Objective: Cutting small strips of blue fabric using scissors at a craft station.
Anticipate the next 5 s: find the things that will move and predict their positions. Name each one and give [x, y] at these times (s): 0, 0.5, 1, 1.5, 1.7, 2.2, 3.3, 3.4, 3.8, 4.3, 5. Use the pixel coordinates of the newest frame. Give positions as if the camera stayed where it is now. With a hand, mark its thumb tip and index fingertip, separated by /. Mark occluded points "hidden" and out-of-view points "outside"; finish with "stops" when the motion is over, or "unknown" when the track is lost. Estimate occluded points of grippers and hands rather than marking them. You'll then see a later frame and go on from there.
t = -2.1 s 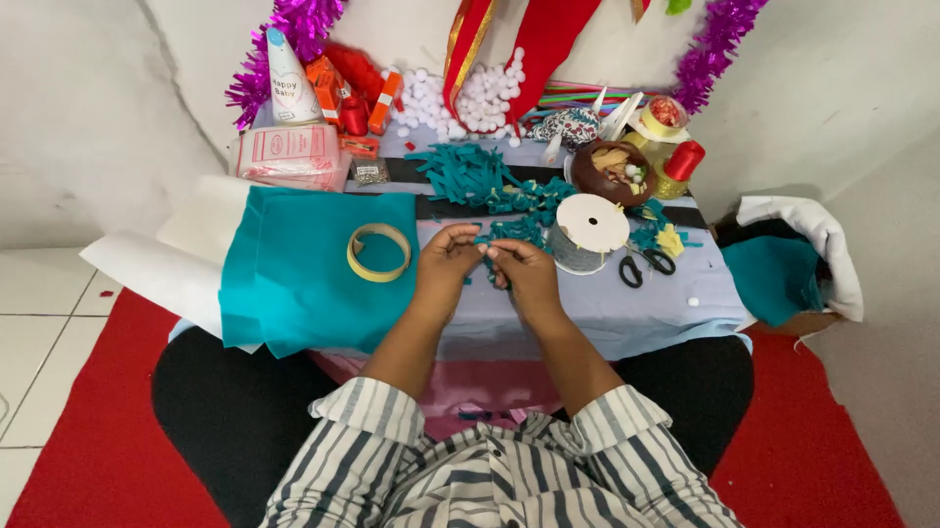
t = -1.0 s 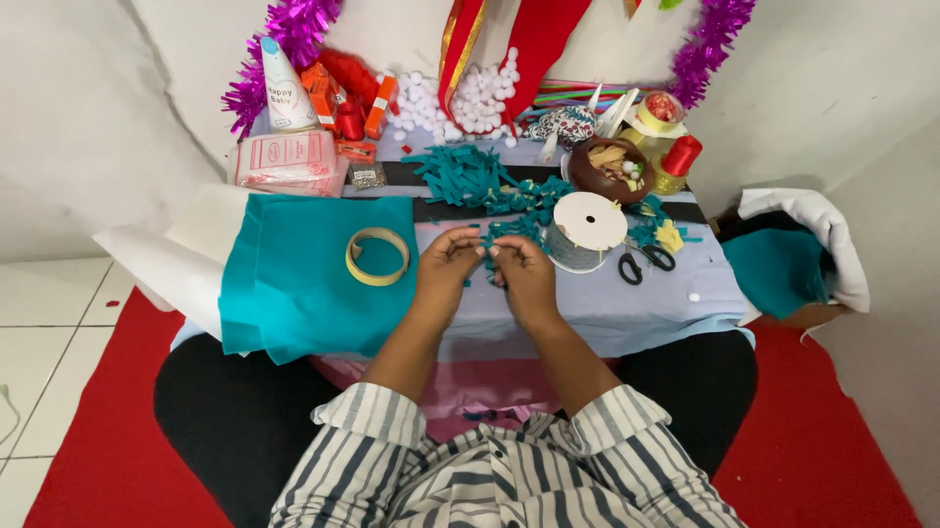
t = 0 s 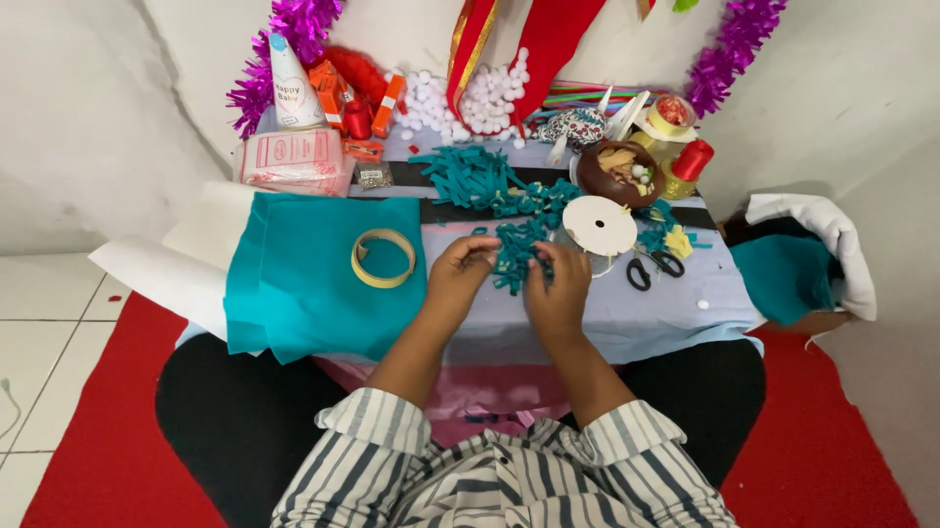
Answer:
yellow tape roll: [383, 258] [372, 245] [459, 251] [484, 272] [483, 269] [480, 261] [504, 257] [506, 261] [501, 271] [500, 264] [484, 261]
left hand: [492, 258]/[498, 240] [424, 267]/[422, 234] [481, 278]/[479, 217] [504, 290]/[508, 243] [503, 283]/[501, 239] [494, 290]/[501, 241] [498, 296]/[512, 248] [501, 296]/[513, 250] [501, 297]/[503, 246] [504, 302]/[519, 272] [482, 297]/[484, 256]
right hand: [533, 258]/[535, 248] [568, 258]/[554, 250] [524, 264]/[529, 249] [499, 276]/[502, 263] [500, 279]/[498, 258] [499, 275]/[500, 255] [517, 286]/[520, 289] [519, 284]/[522, 291] [514, 290]/[527, 272] [529, 287]/[527, 290] [511, 293]/[511, 296]

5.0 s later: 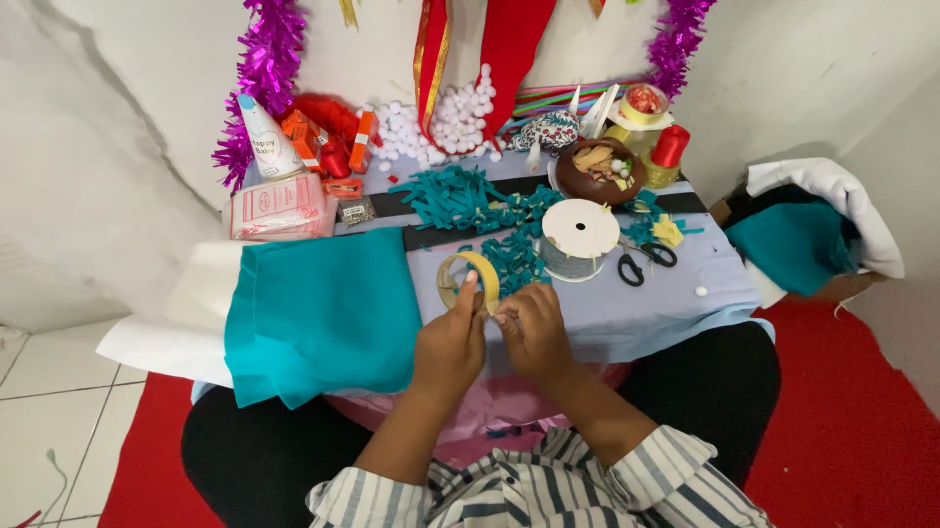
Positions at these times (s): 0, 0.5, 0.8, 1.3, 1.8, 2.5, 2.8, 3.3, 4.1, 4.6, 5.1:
yellow tape roll: [468, 282] [470, 281] [511, 335] [522, 350] [532, 384] [524, 380] [511, 376] [514, 376] [530, 366] [529, 386] [534, 390]
left hand: [474, 316]/[469, 277] [486, 311]/[498, 304] [525, 351]/[510, 310] [548, 349]/[508, 281] [542, 376]/[520, 305] [530, 367]/[508, 303] [506, 330]/[522, 307] [526, 358]/[538, 331] [527, 347]/[540, 325] [531, 357]/[536, 355] [540, 388]/[519, 305]
right hand: [498, 309]/[500, 312] [510, 314]/[510, 317] [523, 313]/[526, 313] [543, 290]/[546, 294] [550, 306]/[548, 295] [530, 317]/[527, 300] [527, 323]/[524, 303] [539, 312]/[532, 311] [560, 303]/[560, 317] [532, 307]/[536, 303] [527, 313]/[529, 302]

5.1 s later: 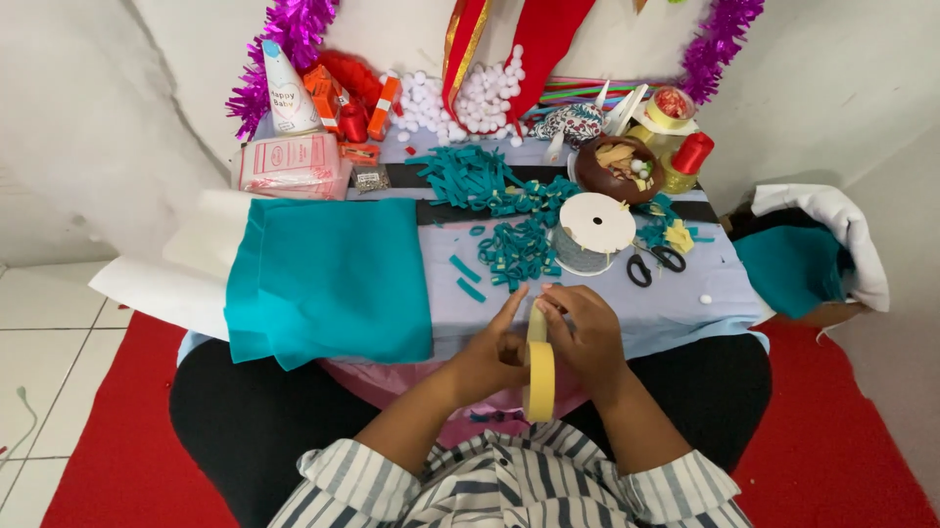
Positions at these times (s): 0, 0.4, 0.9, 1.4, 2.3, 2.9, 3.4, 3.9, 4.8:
yellow tape roll: [538, 380] [533, 393] [528, 377] [529, 378] [537, 391] [538, 395] [534, 388] [525, 382] [521, 390]
black-handled scissors: [649, 260] [649, 260] [649, 260] [649, 260] [649, 260] [649, 260] [645, 265] [652, 291] [580, 346]
left hand: [542, 379]/[528, 294] [545, 386]/[534, 300] [537, 370]/[519, 290] [537, 368]/[518, 290] [540, 375]/[530, 298] [545, 380]/[541, 312] [540, 377]/[532, 308] [531, 371]/[524, 305] [535, 386]/[533, 313]
right hand: [540, 302]/[544, 291] [554, 295]/[569, 272] [535, 330]/[534, 306] [534, 328]/[529, 311] [536, 309]/[534, 309] [540, 306]/[542, 308] [640, 274]/[656, 254] [641, 305]/[666, 291] [583, 359]/[563, 334]

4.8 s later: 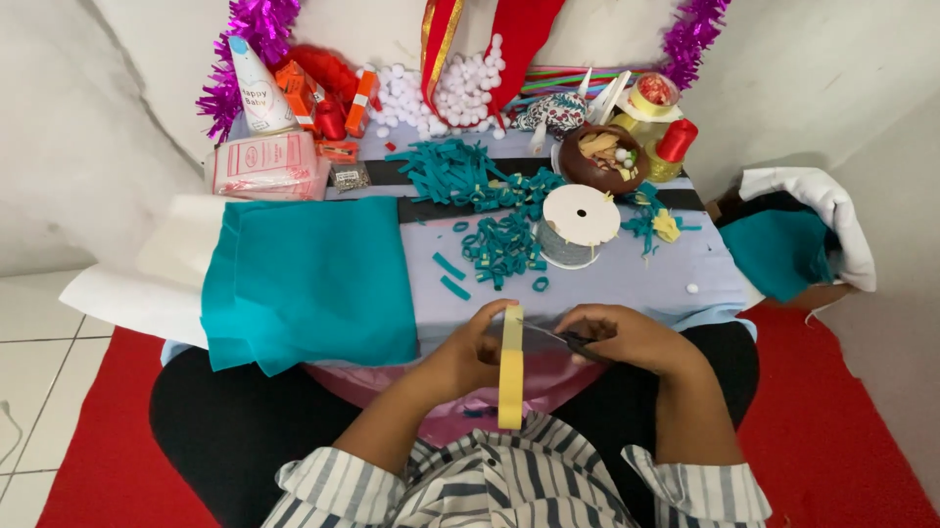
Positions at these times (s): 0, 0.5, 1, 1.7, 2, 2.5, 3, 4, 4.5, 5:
yellow tape roll: [510, 386] [509, 383] [511, 385] [504, 379] [507, 366] [507, 383] [495, 327] [493, 309] [490, 312] [506, 321]
black-handled scissors: [567, 340] [565, 336] [563, 335] [569, 317] [559, 319] [547, 331] [529, 290] [568, 255] [562, 261] [565, 263]
left hand: [524, 382]/[520, 308] [518, 379]/[520, 309] [519, 380]/[521, 310] [512, 371]/[511, 302] [516, 372]/[527, 310] [516, 380]/[526, 312] [487, 301]/[492, 265] [504, 312]/[503, 264] [496, 298]/[495, 264] [503, 316]/[506, 266]
right hand: [571, 353]/[551, 328] [582, 346]/[553, 328] [561, 349]/[543, 329] [559, 332]/[553, 290] [524, 344]/[541, 287] [511, 350]/[528, 294] [496, 295]/[517, 247] [532, 260]/[562, 233] [527, 270]/[553, 239] [531, 271]/[553, 239]

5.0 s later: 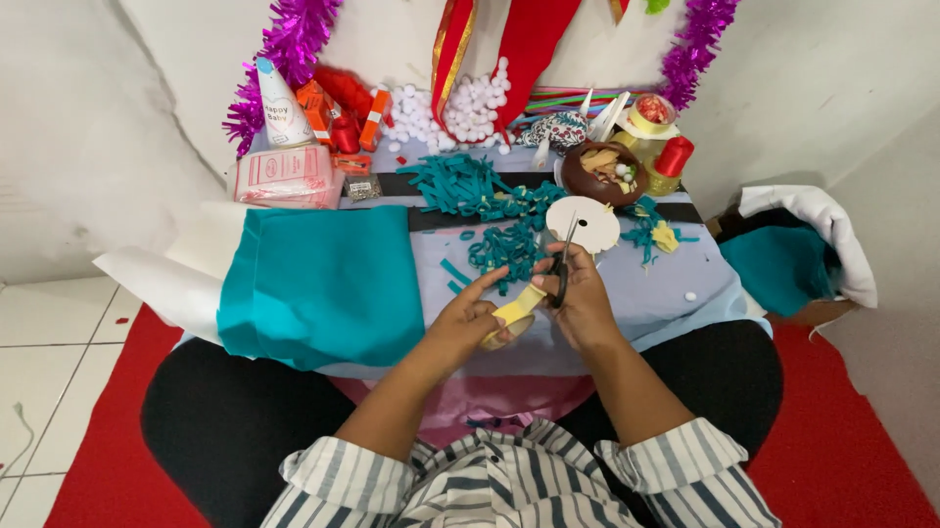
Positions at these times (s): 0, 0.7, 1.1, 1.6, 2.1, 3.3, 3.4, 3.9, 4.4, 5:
yellow tape roll: [507, 324] [481, 314] [479, 315] [479, 316] [477, 315] [506, 324] [506, 320] [485, 299] [465, 297] [469, 300]
black-handled scissors: [562, 268] [549, 275] [551, 277] [536, 293] [537, 293] [557, 287] [548, 292] [539, 302] [513, 319] [513, 324]
left hand: [504, 319]/[507, 272] [497, 299]/[481, 261] [491, 296]/[476, 262] [496, 308]/[488, 270] [496, 307]/[487, 273] [509, 325]/[515, 284] [508, 323]/[515, 286] [479, 293]/[481, 258] [469, 290]/[464, 250] [475, 295]/[471, 254]
right hand: [531, 277]/[552, 247] [519, 286]/[534, 254] [528, 277]/[536, 257] [510, 310]/[534, 270] [511, 308]/[535, 267] [526, 298]/[548, 260] [516, 304]/[536, 266] [508, 314]/[521, 275] [501, 345]/[507, 317] [494, 347]/[503, 329]

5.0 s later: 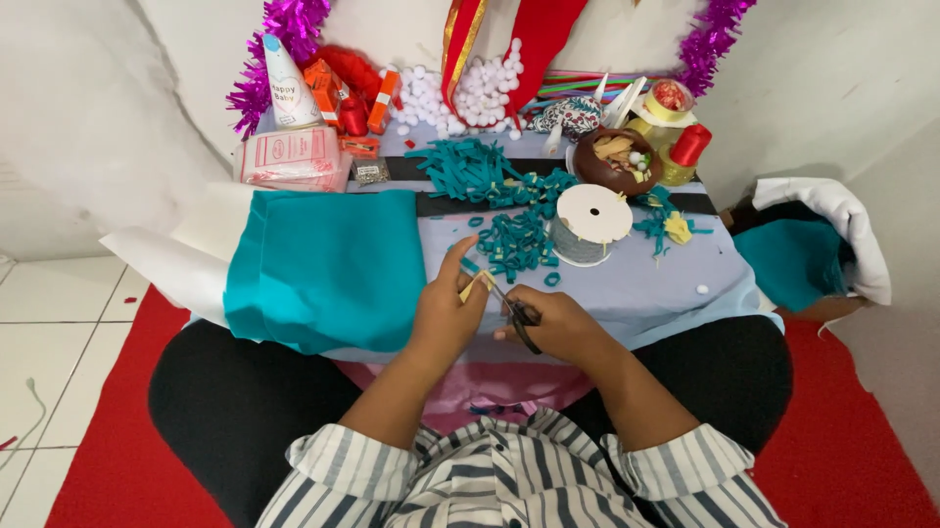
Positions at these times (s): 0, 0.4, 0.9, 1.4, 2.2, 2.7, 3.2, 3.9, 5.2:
yellow tape roll: [472, 287] [472, 288] [472, 287] [470, 282] [462, 273] [483, 278] [480, 285] [478, 289] [489, 297]
black-handled scissors: [515, 312] [515, 312] [515, 309] [523, 303] [518, 321] [564, 280] [662, 248] [640, 252] [523, 310]
left hand: [477, 282]/[475, 241] [477, 281]/[476, 241] [477, 281]/[475, 240] [477, 279]/[484, 246] [488, 275]/[494, 268] [498, 283]/[510, 276] [496, 290]/[507, 272] [497, 293]/[508, 269] [496, 304]/[493, 239]
right hand: [496, 335]/[505, 317] [496, 331]/[503, 315] [499, 331]/[506, 313] [503, 320]/[511, 295] [499, 344]/[497, 325] [525, 288]/[544, 263] [633, 236]/[662, 231] [623, 230]/[645, 234] [511, 312]/[514, 301]

